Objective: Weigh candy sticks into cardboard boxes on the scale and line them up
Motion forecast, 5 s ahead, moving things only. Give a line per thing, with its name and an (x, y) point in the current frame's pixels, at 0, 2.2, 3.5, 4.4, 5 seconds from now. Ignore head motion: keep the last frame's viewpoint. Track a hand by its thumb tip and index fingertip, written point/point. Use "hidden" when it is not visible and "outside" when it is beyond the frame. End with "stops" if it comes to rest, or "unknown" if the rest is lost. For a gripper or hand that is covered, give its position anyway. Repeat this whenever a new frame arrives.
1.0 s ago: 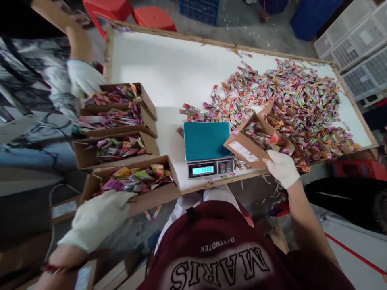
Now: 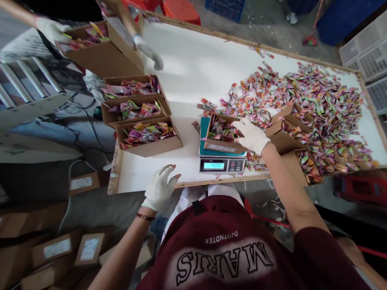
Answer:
open cardboard box of candy sticks: (225, 135) hidden (150, 141) stops
open cardboard box of candy sticks: (299, 167) (267, 141) (232, 137) stops
right hand: (236, 140)/(231, 126) (269, 156)/(268, 154) (242, 123)/(243, 123) (282, 101)/(280, 97) (277, 112)/(273, 109)

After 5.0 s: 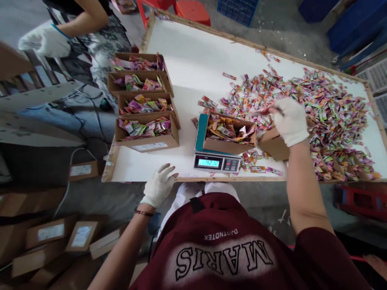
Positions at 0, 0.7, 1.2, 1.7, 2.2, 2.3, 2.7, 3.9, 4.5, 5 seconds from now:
left hand: (176, 175)/(176, 170) (167, 183)/(169, 177) (168, 183)/(170, 177) (165, 185)/(169, 179) (169, 183)/(172, 176) (170, 182)/(173, 176) (172, 179)/(174, 174) (195, 127)/(197, 126) (221, 131)/(224, 130) (222, 154)/(228, 154)
right hand: (271, 112)/(268, 110) (271, 112)/(274, 105) (256, 124)/(255, 126) (233, 124)/(235, 120) (228, 122)/(228, 118) (228, 122)/(229, 119) (230, 127)/(227, 122) (250, 127)/(248, 126) (248, 132)/(245, 133) (269, 135)/(271, 127)

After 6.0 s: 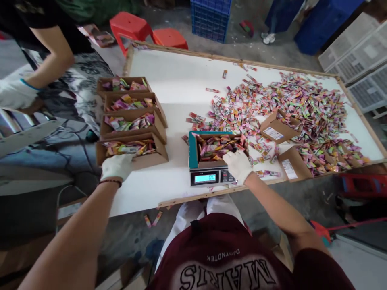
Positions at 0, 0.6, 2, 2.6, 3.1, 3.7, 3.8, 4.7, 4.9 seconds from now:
left hand: (133, 160)/(133, 157) (166, 198)/(163, 189) (180, 201)/(180, 193) (178, 203)/(179, 194) (175, 204)/(176, 196) (179, 201)/(180, 193) (178, 201)/(179, 193) (205, 142)/(207, 133) (221, 140)/(222, 137)
right hand: (229, 159)/(226, 161) (233, 146)/(236, 134) (243, 137)/(246, 130) (261, 114)/(263, 102) (232, 131)/(235, 132) (226, 130)/(223, 128) (229, 125)/(227, 125) (242, 134)/(244, 136) (258, 120)/(262, 124)

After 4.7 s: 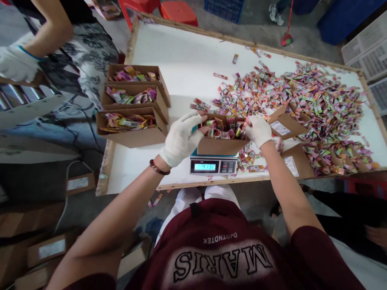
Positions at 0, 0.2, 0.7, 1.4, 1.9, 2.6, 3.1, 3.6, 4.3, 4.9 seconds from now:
open cardboard box of candy sticks: (223, 135) (223, 135) (223, 135) (223, 135) (223, 135) (223, 135) (209, 136) (176, 135) (131, 132) (131, 132)
open cardboard box of candy sticks: (287, 122) (287, 122) (287, 122) (287, 122) (287, 122) (287, 122) (285, 117) (272, 119) (223, 127) (223, 130)
left hand: (207, 129)/(209, 121) (224, 130)/(226, 126) (217, 120)/(216, 115) (215, 124)/(215, 120) (201, 124)/(199, 118) (216, 126)/(216, 121) (206, 148)/(209, 149) unknown
right hand: (247, 126)/(249, 128) (266, 112)/(270, 116) (280, 96)/(284, 90) (252, 119)/(244, 122) (247, 112)/(243, 108) (235, 115)/(231, 115) (281, 107)/(285, 101) (279, 129)/(279, 130) (245, 126)/(244, 120) (222, 126)/(216, 121)

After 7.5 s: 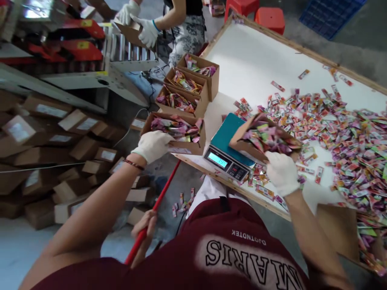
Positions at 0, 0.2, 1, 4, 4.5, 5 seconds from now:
open cardboard box of candy sticks: (174, 132) (176, 127) (176, 124) (191, 116) (194, 102) (197, 100)
open cardboard box of candy sticks: (265, 141) (243, 135) (239, 138) stops
left hand: (169, 145)/(172, 142) (171, 138)/(174, 137) (170, 138)/(169, 129) (176, 121)/(182, 123) (181, 106)/(184, 106) (168, 133)/(173, 131)
right hand: (268, 161)/(264, 155) (244, 152)/(241, 150) (233, 141)/(241, 135) unknown

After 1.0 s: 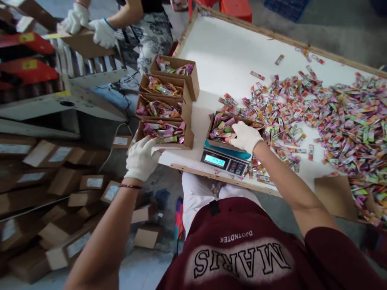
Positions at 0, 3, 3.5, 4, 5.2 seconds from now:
open cardboard box of candy sticks: (164, 134) (178, 121) (177, 107) (180, 104) (180, 104)
left hand: (161, 150)/(158, 140) (162, 131)/(170, 131) (164, 114)/(168, 113) (158, 145)/(162, 141) (173, 157)/(176, 153)

